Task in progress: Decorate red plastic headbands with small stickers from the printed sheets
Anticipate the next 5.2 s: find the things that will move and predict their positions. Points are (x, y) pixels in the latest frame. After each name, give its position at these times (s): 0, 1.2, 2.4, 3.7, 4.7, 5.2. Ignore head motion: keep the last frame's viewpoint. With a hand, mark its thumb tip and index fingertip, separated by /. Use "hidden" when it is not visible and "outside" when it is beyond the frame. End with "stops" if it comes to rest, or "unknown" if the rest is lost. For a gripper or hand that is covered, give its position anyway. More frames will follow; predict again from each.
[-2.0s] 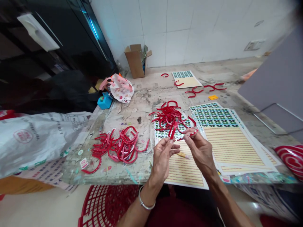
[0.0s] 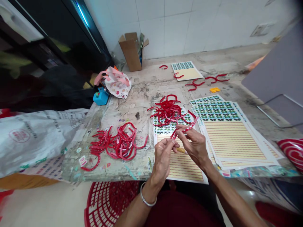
red plastic headband: (174, 134) (177, 136) (179, 139) (183, 144) (185, 147) (182, 141)
red dotted sticker strip: (187, 128) (185, 121) (186, 131) (188, 136) (188, 138) (182, 138)
left hand: (175, 140)/(178, 145) (175, 144)/(179, 149) (179, 148)/(181, 151) (181, 154)/(186, 157) (183, 157)/(188, 159) (182, 151)/(187, 152)
right hand: (179, 133)/(176, 133) (181, 129)/(178, 126) (181, 138)/(178, 136) (185, 140)/(180, 138) (185, 141)/(180, 138) (182, 148)/(177, 140)

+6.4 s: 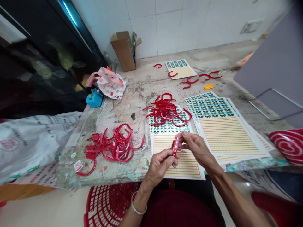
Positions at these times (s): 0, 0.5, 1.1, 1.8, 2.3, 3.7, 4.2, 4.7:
red plastic headband: (176, 146) (172, 142) (167, 145) (124, 135) stops
red plastic headband: hidden hidden hidden (182, 126) (174, 129) (150, 132) (151, 131) (166, 133)
yellow and green sticker sheet: (177, 150) (177, 150) (177, 150) (177, 150) (177, 150) (174, 146) (194, 143) (225, 148)
yellow craft knife: (180, 150) (180, 150) (180, 150) (180, 150) (180, 150) (179, 180) (223, 175) (270, 194)
red dotted sticker strip: (177, 145) (172, 143) (167, 145) hidden hidden hidden hidden hidden
left hand: (174, 158)/(179, 158) (171, 155)/(176, 155) (166, 153)/(170, 153) (164, 140)/(167, 137) (171, 142)/(174, 144) (150, 144)/(152, 145) (152, 143)/(153, 144) (166, 144)/(167, 145)
right hand: (184, 134)/(176, 139) (175, 145)/(174, 155) (172, 144)/(170, 143) (188, 125)/(185, 127) (179, 129)/(177, 131) (184, 177)/(178, 174) (234, 175)/(219, 166) (266, 185)/(260, 177)

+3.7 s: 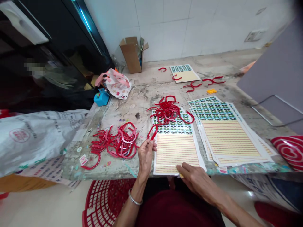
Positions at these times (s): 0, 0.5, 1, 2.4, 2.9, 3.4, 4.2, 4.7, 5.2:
red plastic headband: (154, 131) (155, 130) (169, 132) (155, 126) (153, 127) (160, 139) stops
yellow and green sticker sheet: (177, 144) (196, 140) (225, 148) (220, 132) stops
yellow craft knife: (180, 176) (221, 169) (266, 192) hidden hidden hidden hidden hidden hidden
left hand: (153, 142)/(155, 142) (155, 141)/(156, 141) (169, 142)/(169, 143) (154, 135)/(156, 135) (153, 136)/(155, 137) (157, 151)/(159, 151) stops
right hand: (185, 175)/(179, 173) (233, 173)/(219, 165) (265, 186)/(260, 179) (167, 133)/(163, 133) (165, 139)/(163, 140) (163, 168)/(162, 168) (162, 169)/(163, 169) stops

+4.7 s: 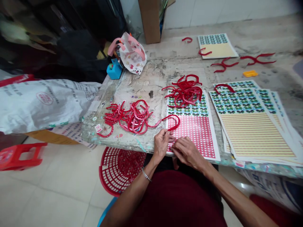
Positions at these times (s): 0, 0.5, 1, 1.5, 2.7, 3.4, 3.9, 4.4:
red plastic headband: (175, 121) (175, 121) (175, 122) (174, 120) (192, 105) (193, 117) (192, 121) (192, 121)
yellow craft knife: hidden hidden (193, 141) hidden (203, 135) stops
red dotted sticker strip: hidden hidden hidden hidden (186, 123) (212, 115) (211, 112) (209, 114)
left hand: (171, 131)/(171, 132) (171, 131)/(171, 133) (171, 131)/(172, 132) (173, 129)/(174, 131) (189, 118)/(191, 119) (191, 128)/(193, 128) (192, 130)/(193, 130) (193, 130)/(194, 132)
right hand: (174, 149)/(175, 151) (173, 150)/(174, 151) (189, 140)/(191, 140) unknown

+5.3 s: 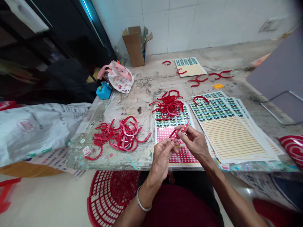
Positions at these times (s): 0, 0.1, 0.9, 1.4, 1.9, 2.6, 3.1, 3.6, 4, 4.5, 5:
red plastic headband: (174, 133) (174, 133) (173, 133) (170, 132) (174, 133) (174, 133) (175, 134) (177, 138) (176, 139) (180, 138) (180, 137)
red dotted sticker strip: (185, 127) (185, 128) (185, 125) (187, 125) (189, 124) (189, 120) (184, 124) (184, 127) (182, 131) (184, 135) (183, 135)
left hand: (176, 142)/(178, 143) (176, 142)/(178, 143) (176, 141)/(178, 143) (173, 140)/(176, 144) (176, 143)/(179, 148) (177, 143)/(182, 145) (177, 145)/(183, 149) (177, 146)/(182, 152) (176, 148)/(178, 156) stops
right hand: (179, 133)/(178, 131) (180, 133)/(179, 134) (178, 134)/(178, 135) (174, 137)/(175, 136) (179, 135)/(183, 120) (179, 134)/(180, 122) (178, 136)/(179, 123) (179, 137)/(179, 123) (179, 136)/(178, 124) (186, 134)/(188, 121) (185, 134)/(186, 121)

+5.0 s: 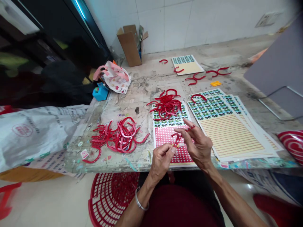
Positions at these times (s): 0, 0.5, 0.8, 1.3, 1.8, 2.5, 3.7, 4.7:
red plastic headband: (177, 138) (176, 141) (176, 135) (176, 136) (176, 139) (179, 149) (129, 125) (129, 125)
red plastic headband: (198, 96) (198, 96) (198, 96) (198, 96) (198, 96) (198, 96) (197, 96) (169, 131)
red dotted sticker strip: (181, 136) (180, 137) (178, 136) (177, 136) (177, 139) (181, 151) hidden hidden
left hand: (175, 148)/(176, 157) (177, 149)/(180, 156) (176, 147)/(178, 156) (177, 153)/(181, 157) (178, 156)/(182, 161) (179, 161)/(185, 168) (161, 138)/(164, 137) (170, 138)/(171, 138)
right hand: (182, 135)/(183, 121) (178, 139)/(176, 128) (177, 141)/(179, 123) (177, 144)/(179, 148) (177, 147)/(176, 141) (180, 139)/(183, 144) (198, 102)/(196, 105) (176, 127)/(175, 132)

